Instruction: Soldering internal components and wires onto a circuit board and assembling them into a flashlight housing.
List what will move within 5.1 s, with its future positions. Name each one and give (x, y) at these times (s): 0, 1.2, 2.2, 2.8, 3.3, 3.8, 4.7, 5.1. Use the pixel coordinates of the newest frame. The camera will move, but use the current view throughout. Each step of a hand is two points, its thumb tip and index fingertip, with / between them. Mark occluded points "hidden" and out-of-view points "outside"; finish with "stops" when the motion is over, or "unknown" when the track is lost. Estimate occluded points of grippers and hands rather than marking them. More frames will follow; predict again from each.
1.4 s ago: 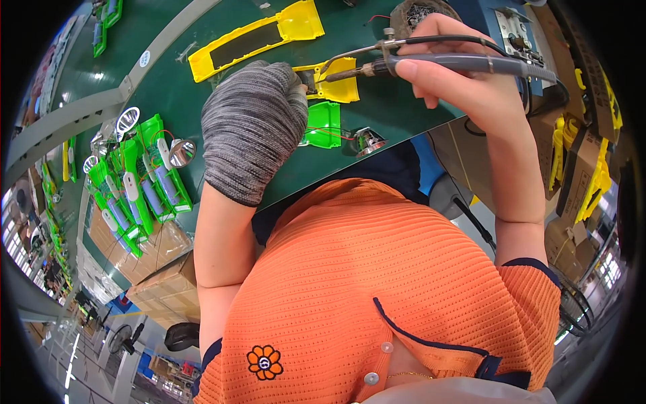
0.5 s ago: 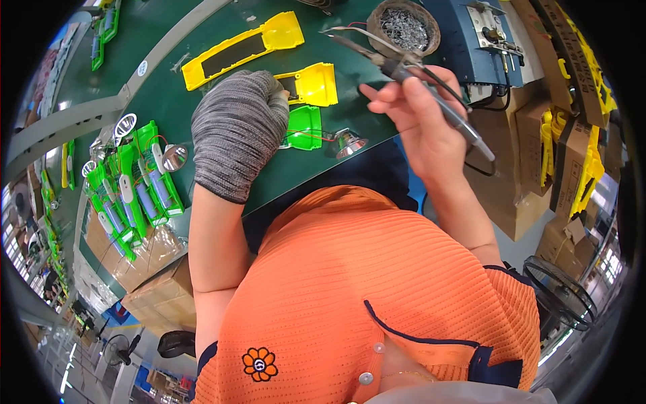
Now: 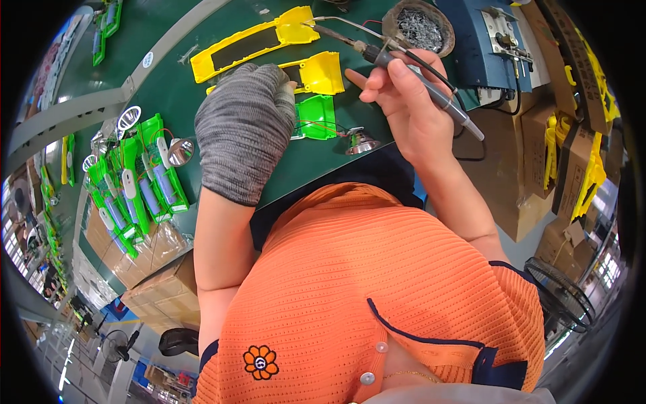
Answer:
soldering iron with solder feed tube: (402, 73) (411, 120) (398, 138) (395, 131) (401, 122) (396, 128) (456, 102) (483, 104)
yellow flashlight shell with black panel: (291, 77) (275, 79) stops
green flashlight housing with circuit board: (299, 118) (283, 124) stops
left hand: (289, 88)/(278, 84) (264, 147)/(266, 132) (278, 140)/(280, 128) (278, 142)/(281, 127) (274, 140)/(281, 126) (272, 138)/(281, 127) (274, 139)/(279, 127) (270, 122)/(269, 108)
right hand: (400, 70)/(399, 59) (420, 128)/(420, 108) (383, 139)/(391, 130) (381, 131)/(385, 123) (395, 121)/(397, 116) (383, 128)/(387, 120) (461, 103)/(459, 94) (478, 98)/(483, 93)

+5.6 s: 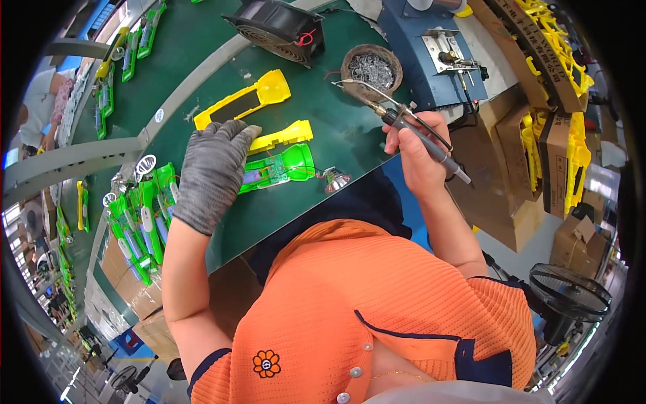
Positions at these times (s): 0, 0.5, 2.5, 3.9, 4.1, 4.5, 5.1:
soldering iron with solder feed tube: (412, 131) (423, 125) (432, 133) (461, 115) (470, 130) (484, 92) (440, 85)
yellow flashlight shell with black panel: (264, 142) (214, 130) (122, 87) stops
green flashlight housing with circuit board: (270, 171) (231, 144) (130, 94) stops
left hand: (242, 150)/(253, 125) (211, 177)/(201, 126) (89, 158)/(88, 146) unknown
right hand: (403, 132)/(409, 120) (417, 122)/(420, 113) (409, 118)/(414, 112) (457, 109)/(454, 102) (477, 127)/(460, 117) (514, 117)/(493, 92) (472, 101)/(454, 71)

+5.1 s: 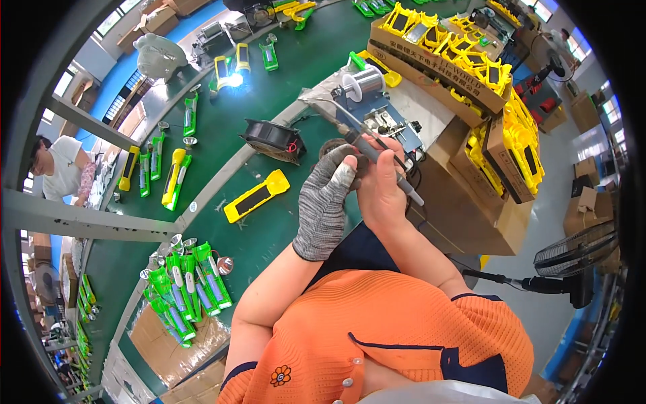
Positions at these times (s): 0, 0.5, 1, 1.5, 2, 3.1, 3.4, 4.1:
soldering iron with solder feed tube: (371, 154) (358, 153) (352, 182) (356, 188) (355, 188) (343, 178) (346, 189) (343, 177)
left hand: (350, 161)/(356, 150) (358, 156)/(356, 144) (354, 189)/(354, 175) (360, 196)/(359, 182) (359, 196)/(357, 181) (352, 198)/(346, 185) stops
right hand: (390, 154)/(379, 141) (355, 195)/(343, 165) (389, 178)/(383, 175) (376, 175)/(370, 177) (373, 172)/(368, 165) (346, 177)/(359, 166) (366, 170)/(363, 173) (342, 177)/(355, 167)

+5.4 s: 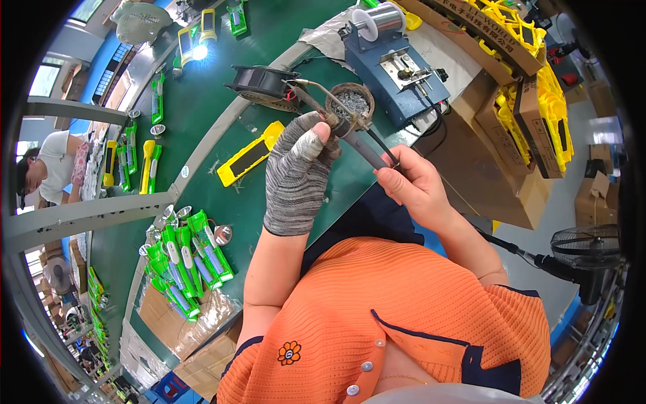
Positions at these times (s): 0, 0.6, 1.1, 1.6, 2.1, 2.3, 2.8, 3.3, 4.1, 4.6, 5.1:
soldering iron with solder feed tube: (351, 136) (346, 141) (344, 142) (346, 141) (345, 136) (345, 133) (360, 141) (366, 123) (401, 107) (423, 116) (405, 90)
green flashlight housing with battery: (157, 99) (157, 99) (157, 99) (157, 99) (157, 99) (157, 99) (157, 99) (157, 99) (157, 99) (145, 114) (161, 100)
left hand: (314, 133)/(319, 115) (316, 128)/(305, 104) (308, 126)/(307, 101) (316, 130)/(327, 114) (322, 122)/(323, 110) (321, 120)/(322, 115) (316, 128)/(320, 106) (317, 210)/(322, 213) (196, 87)/(198, 87) (155, 117)/(141, 125) (196, 102)/(184, 104)
right hand: (379, 172)/(383, 174) (373, 181)/(379, 179) (380, 174)/(374, 179) (378, 178)/(379, 180) (364, 176)/(376, 175) (360, 172)/(372, 172) (374, 170)/(374, 169) (369, 139)/(373, 142) (393, 102)/(396, 107) (416, 108)/(415, 107) (402, 79)/(401, 79)

